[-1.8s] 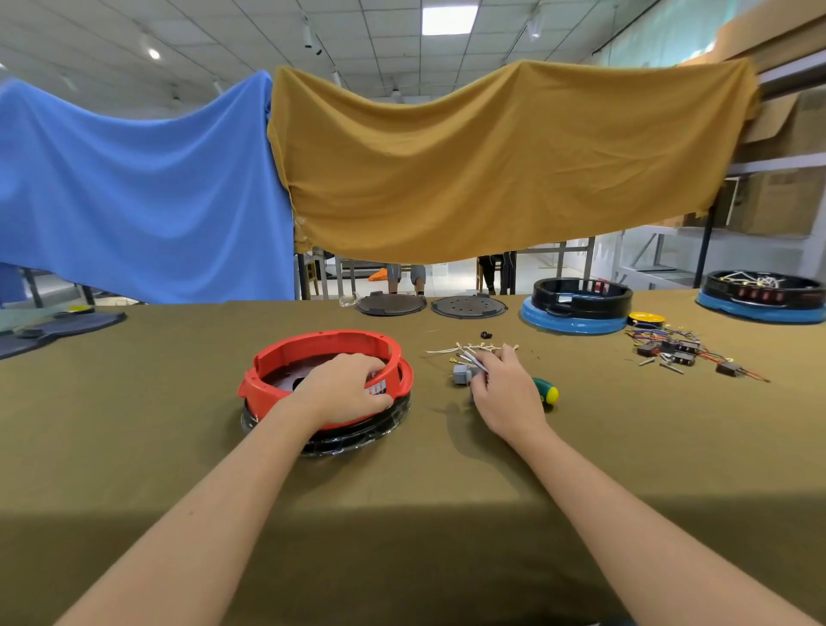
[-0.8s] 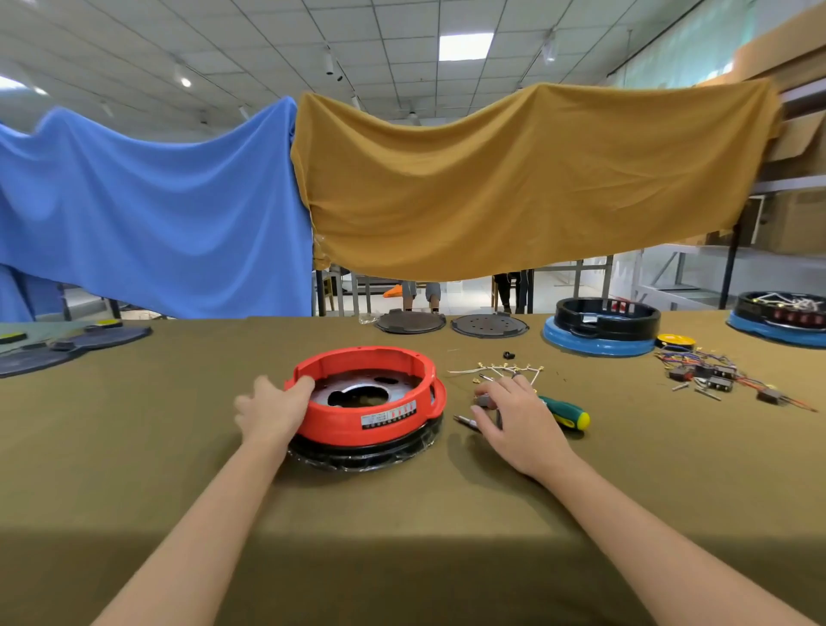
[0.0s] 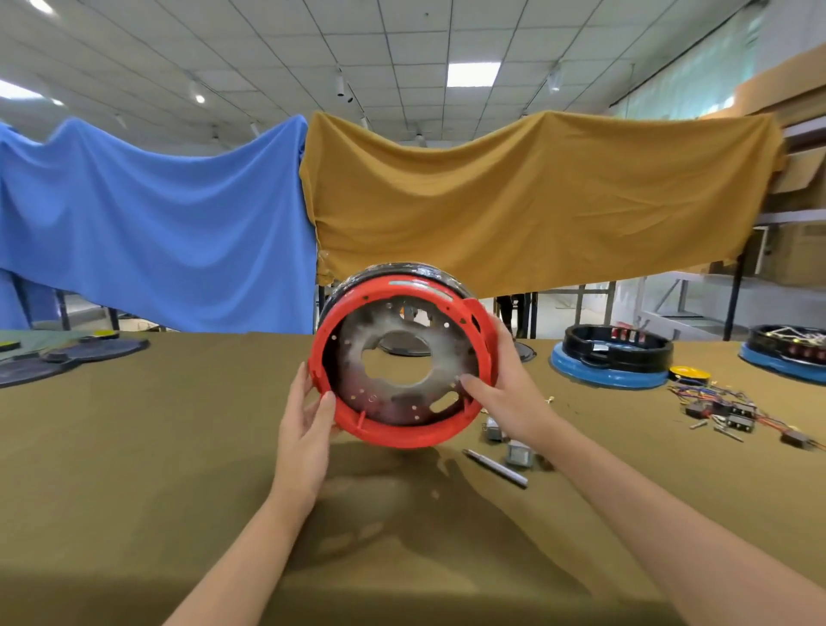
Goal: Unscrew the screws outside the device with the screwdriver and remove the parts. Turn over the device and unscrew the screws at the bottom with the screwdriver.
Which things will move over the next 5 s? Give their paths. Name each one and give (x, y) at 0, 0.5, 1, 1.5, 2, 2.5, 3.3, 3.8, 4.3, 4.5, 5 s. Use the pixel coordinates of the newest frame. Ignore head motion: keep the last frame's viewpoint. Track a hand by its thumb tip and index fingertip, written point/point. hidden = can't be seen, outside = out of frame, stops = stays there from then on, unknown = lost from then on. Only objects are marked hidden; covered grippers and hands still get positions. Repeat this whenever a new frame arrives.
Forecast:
round red device with metal base plate: (403, 356) (409, 355) (417, 355) (412, 356) (414, 363) (433, 382) (394, 427) (401, 431) (405, 434) (405, 434) (402, 441)
green and yellow screwdriver: (577, 452) (577, 452) (577, 452) (577, 452) (577, 452) (577, 452) (577, 452) (557, 416) (543, 376) (505, 366) (456, 337)
left hand: (330, 395)/(314, 360) (301, 384)/(330, 377) (344, 402)/(340, 362) (338, 397)/(330, 360) (335, 401)/(317, 356) (353, 403)/(349, 360) (312, 411)/(304, 392) (328, 416)/(320, 391) (329, 421)/(322, 396) (326, 427)/(330, 401) (335, 389)/(343, 369)
right hand: (461, 377)/(476, 307) (489, 382)/(486, 306) (490, 383)/(496, 322) (481, 381)/(498, 325) (491, 386)/(503, 355) (511, 389)/(508, 393) (507, 418)/(492, 429) (564, 426)/(560, 414) (560, 383)/(558, 380) (518, 381)/(519, 378) (472, 350)/(465, 337)

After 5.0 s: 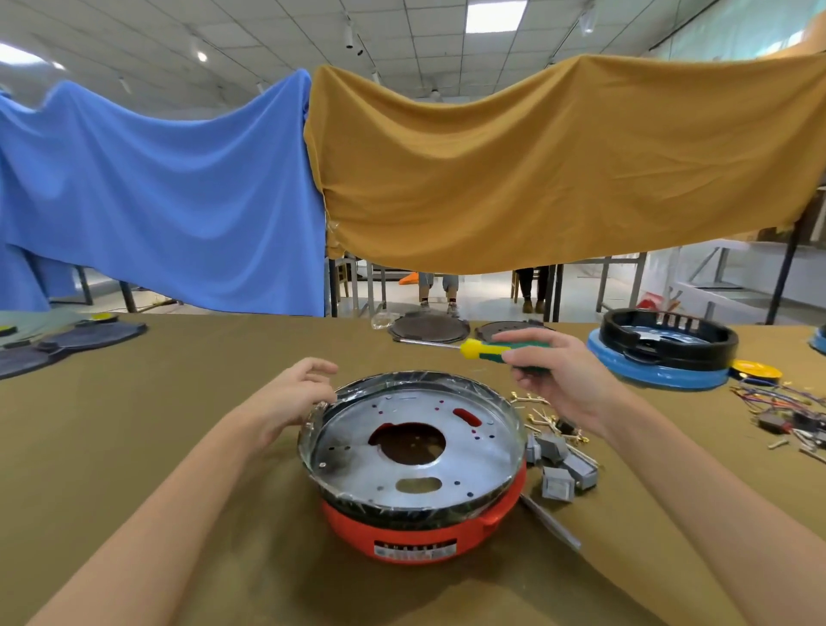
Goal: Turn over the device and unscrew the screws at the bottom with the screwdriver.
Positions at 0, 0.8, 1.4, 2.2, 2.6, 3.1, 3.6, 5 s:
green and yellow screwdriver: (484, 350) (501, 303) (497, 313) (509, 313) (511, 316) (512, 318) (509, 320) (498, 325)
left hand: (334, 399)/(344, 373) (392, 406)/(403, 393) (458, 432)/(480, 406) (485, 473)/(504, 429) (485, 463)/(494, 424) (497, 463)/(500, 419) (490, 464)/(493, 424) (430, 490)/(467, 433)
right hand: (501, 358)/(492, 341) (505, 254)/(515, 248) (484, 272)/(493, 262) (491, 279)/(501, 270) (496, 277)/(507, 266) (485, 277)/(497, 266) (483, 280)/(495, 268) (482, 284)/(482, 265)

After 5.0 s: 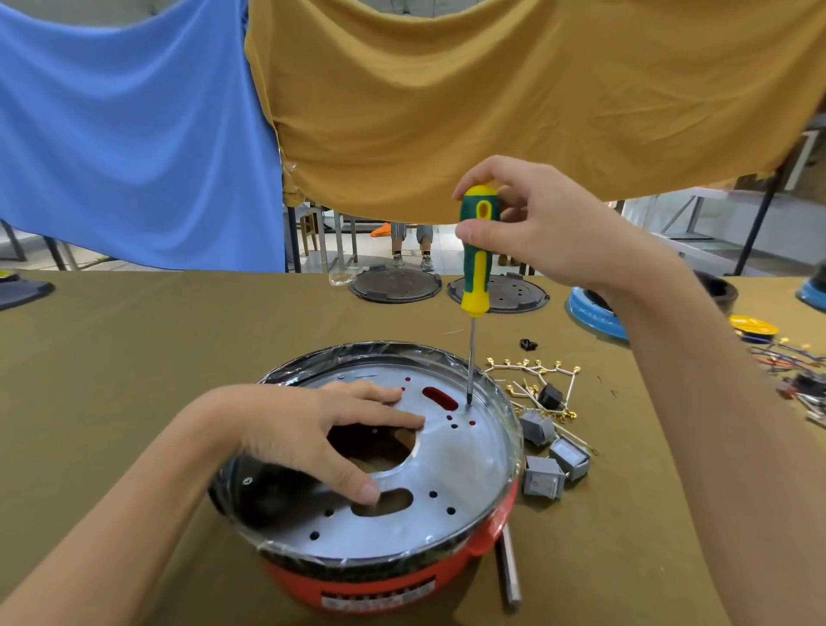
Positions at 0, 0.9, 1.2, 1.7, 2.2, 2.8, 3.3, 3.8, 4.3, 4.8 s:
right hand: (454, 224)/(454, 199) (438, 217)/(454, 208) (468, 230)/(442, 198) (447, 223)/(452, 193) (442, 215)/(463, 198) (436, 231)/(456, 198) (438, 220)/(458, 207) (458, 229)/(447, 209) (476, 221)/(444, 197) (474, 211)/(465, 184)

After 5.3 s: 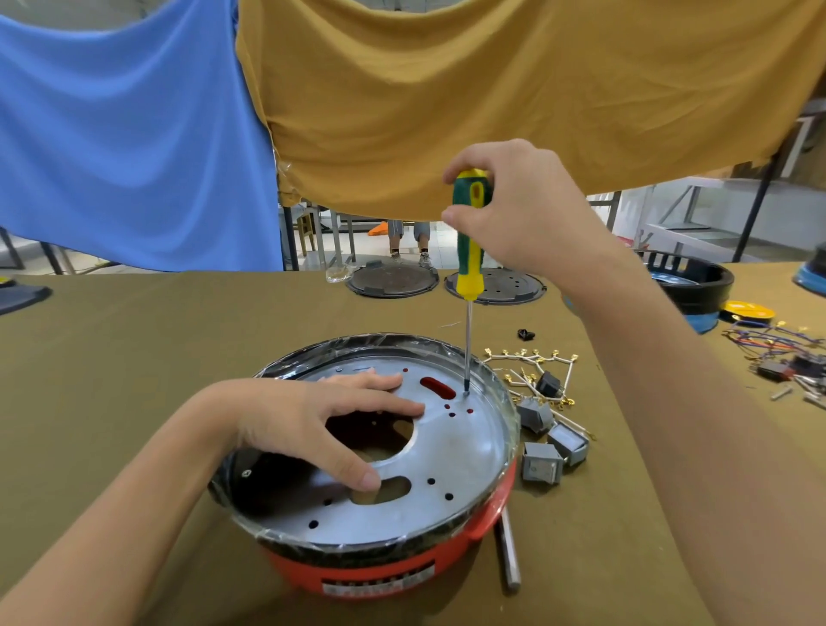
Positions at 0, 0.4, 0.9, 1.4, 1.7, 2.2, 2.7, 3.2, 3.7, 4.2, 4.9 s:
right hand: (441, 201)/(441, 173) (427, 199)/(454, 177) (449, 198)/(463, 181) (452, 193)/(458, 187) (458, 191)/(458, 159) (447, 182)/(455, 152) (456, 189)/(456, 159) (460, 192)/(454, 169) (445, 193)/(448, 163) (453, 185)/(447, 154) (425, 194)/(433, 180)

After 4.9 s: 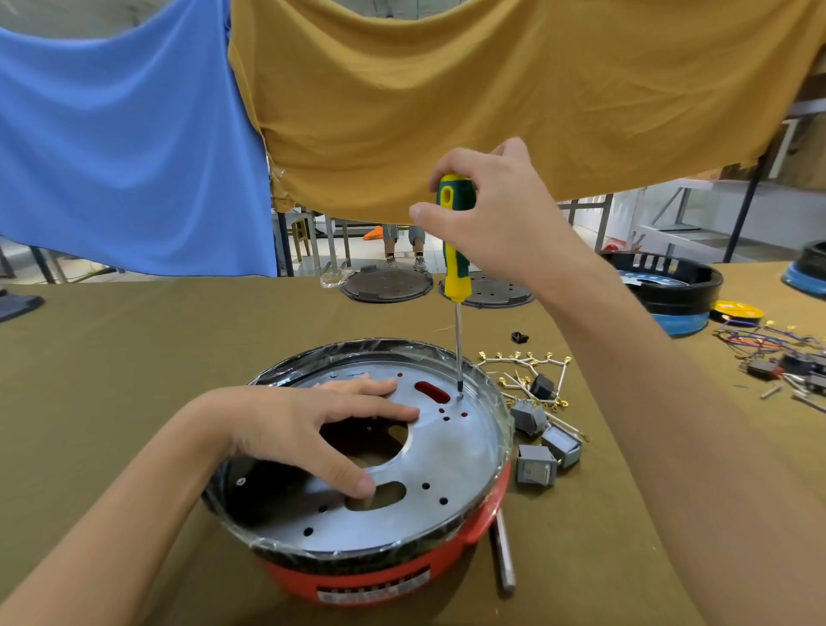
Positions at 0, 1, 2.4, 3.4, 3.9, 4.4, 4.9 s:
green and yellow screwdriver: (457, 274) (463, 272) (474, 235) (496, 376) (508, 349) (553, 360) (565, 354)
small metal screw: (460, 396) (464, 394) (428, 355) (331, 350) (365, 357) (470, 367) (504, 382)
left hand: (373, 502)/(426, 419) (412, 430)/(433, 394) (432, 356)/(430, 357) (330, 345)/(337, 344) (356, 372)/(372, 349) (465, 366)/(472, 360) (504, 367)/(500, 367)
right hand: (415, 200)/(423, 187) (439, 191)/(431, 173) (460, 147)/(481, 127) (525, 388)/(510, 366) (539, 348)/(513, 363) (530, 406)/(506, 362) (498, 398)/(535, 381)

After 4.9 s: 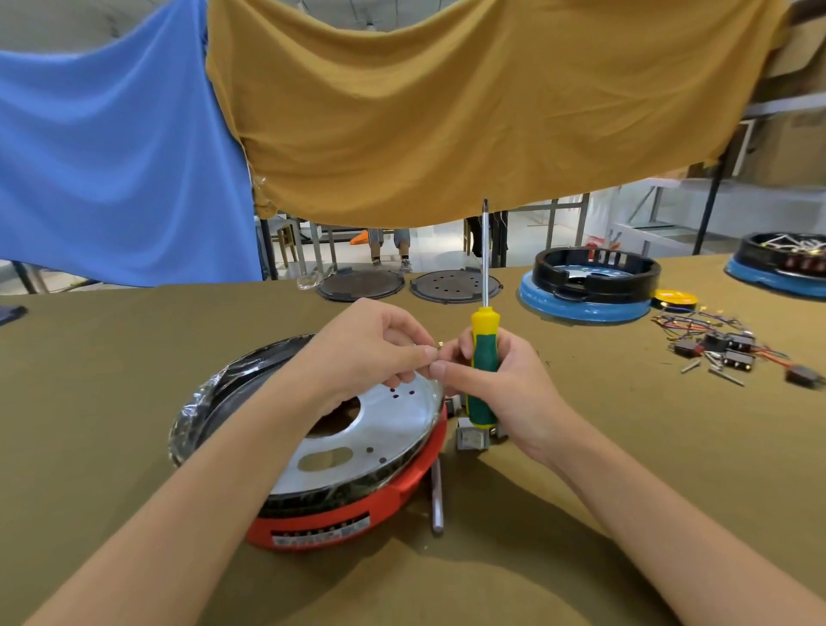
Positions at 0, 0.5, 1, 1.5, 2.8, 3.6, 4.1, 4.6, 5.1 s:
round red device with metal base plate: (316, 441) (313, 435) (312, 436) (318, 435) (323, 390) (345, 419) (344, 411) (345, 422) (342, 424)
green and yellow screwdriver: (485, 333) (537, 325) (533, 347) (536, 335) (461, 343) (466, 338) (452, 291) (455, 244) (441, 251)
left hand: (437, 347)/(435, 347) (392, 443)/(399, 393) (391, 441)/(398, 390) (340, 439)/(357, 375) (224, 392)/(239, 388) (248, 376)/(251, 386) (223, 380)/(263, 350) (248, 384)/(263, 369) (244, 396)/(291, 343)
right hand: (430, 372)/(461, 357) (500, 362)/(511, 351) (522, 376)/(523, 368) (511, 350)/(519, 356) (446, 359)/(443, 336) (465, 347)/(456, 328) (464, 258)/(478, 255) (465, 172)/(482, 158) (432, 182)/(447, 167)

